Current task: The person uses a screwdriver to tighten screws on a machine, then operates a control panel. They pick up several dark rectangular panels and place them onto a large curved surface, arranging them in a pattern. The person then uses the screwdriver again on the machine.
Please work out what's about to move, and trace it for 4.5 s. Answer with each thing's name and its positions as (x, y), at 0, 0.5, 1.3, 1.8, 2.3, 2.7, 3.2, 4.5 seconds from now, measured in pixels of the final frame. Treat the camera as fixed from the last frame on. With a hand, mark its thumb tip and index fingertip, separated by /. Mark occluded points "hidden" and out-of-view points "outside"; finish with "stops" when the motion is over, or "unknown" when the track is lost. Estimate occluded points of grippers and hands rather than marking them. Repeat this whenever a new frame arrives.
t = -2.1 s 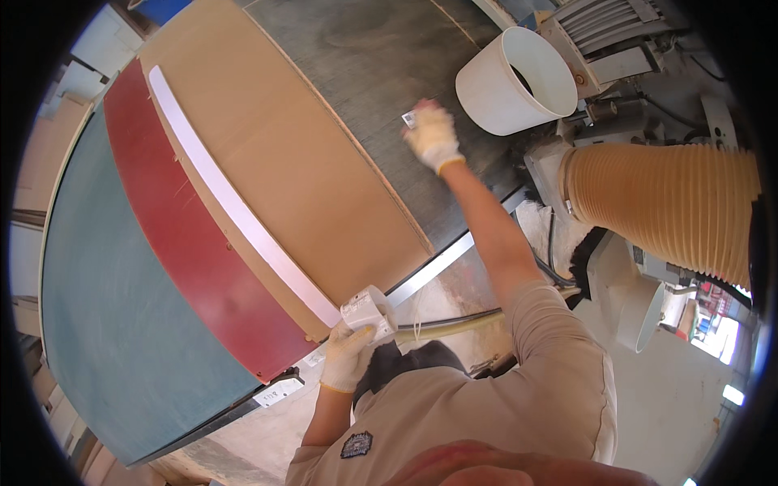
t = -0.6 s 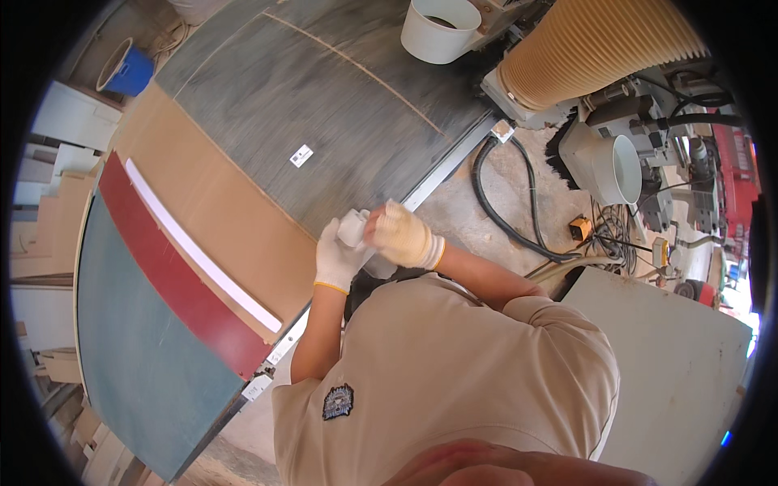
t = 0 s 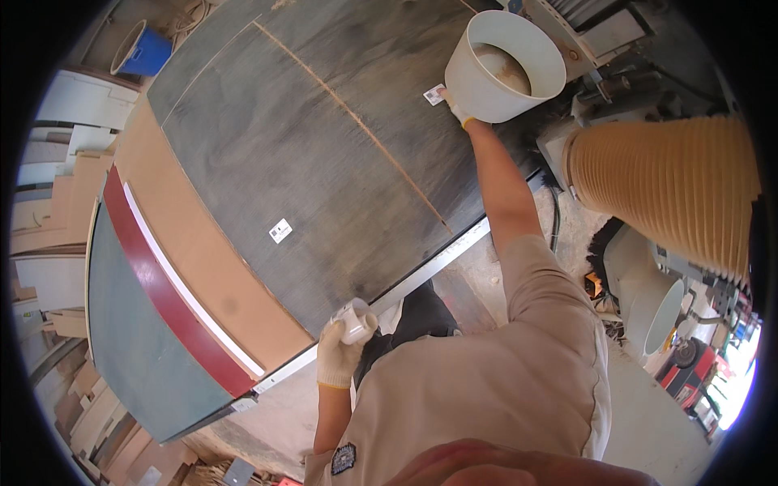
roll of white printed labels: (355, 322) (352, 271) (438, 366) (427, 425) (478, 447) (491, 467) outside (475, 478)
small white printed label: (435, 94) (463, 82) stops
long white strip: (180, 288) (180, 288) (166, 302) (206, 268) stops
yellow air blow gun: hidden hidden hidden hidden hidden outside outside (495, 480)
left hand: (337, 323)/(354, 308) (361, 281)/(350, 265) (249, 330)/(233, 320) (382, 405)/(397, 389) (470, 446)/(479, 435) (495, 470)/(501, 460) outside/(500, 483) (484, 482)/(498, 471)
right hand: (431, 96)/(440, 85) (375, 190)/(367, 192) (444, 368)/(434, 356) (427, 433)/(440, 416) (466, 465)/(486, 455) outside outside (479, 478)/(484, 467)

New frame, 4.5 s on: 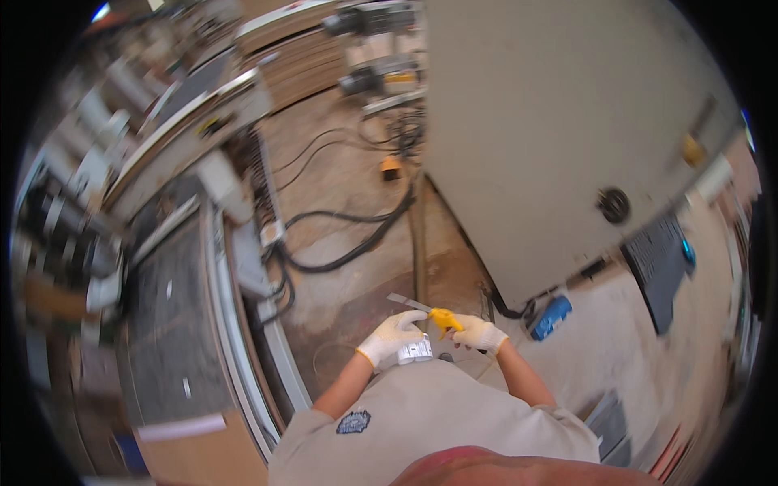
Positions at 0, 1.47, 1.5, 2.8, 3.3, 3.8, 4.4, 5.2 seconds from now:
roll of white printed labels: (415, 350) (327, 365) (326, 367) (352, 375) (398, 368) (405, 351) (408, 352) (397, 330)
yellow air blow gun: (445, 320) (336, 298) (334, 299) (404, 310) (451, 341) (470, 330) (469, 342) (396, 363)
left hand: (422, 339)/(426, 317) (331, 377)/(339, 367) (328, 377)/(337, 366) (359, 383)/(362, 374) (402, 377)/(397, 373) (408, 359)/(409, 355) (413, 357)/(413, 350) (402, 330)/(403, 324)
right hand: (453, 339)/(445, 330) (357, 312)/(355, 302) (353, 311)/(352, 301) (419, 321)/(416, 312) (462, 350)/(452, 340) (470, 346)/(467, 337) (469, 356)/(465, 347) (411, 378)/(401, 369)

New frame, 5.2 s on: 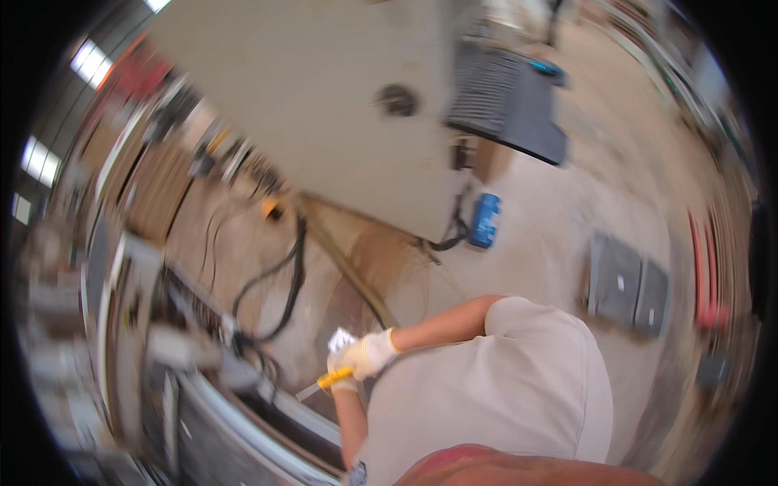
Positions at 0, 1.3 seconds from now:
roll of white printed labels: (342, 343) (237, 308)
yellow air blow gun: (334, 378) (173, 272)
left hand: (344, 340)/(344, 334) (234, 304)/(238, 303)
right hand: (359, 379)/(349, 377) (180, 277)/(181, 276)

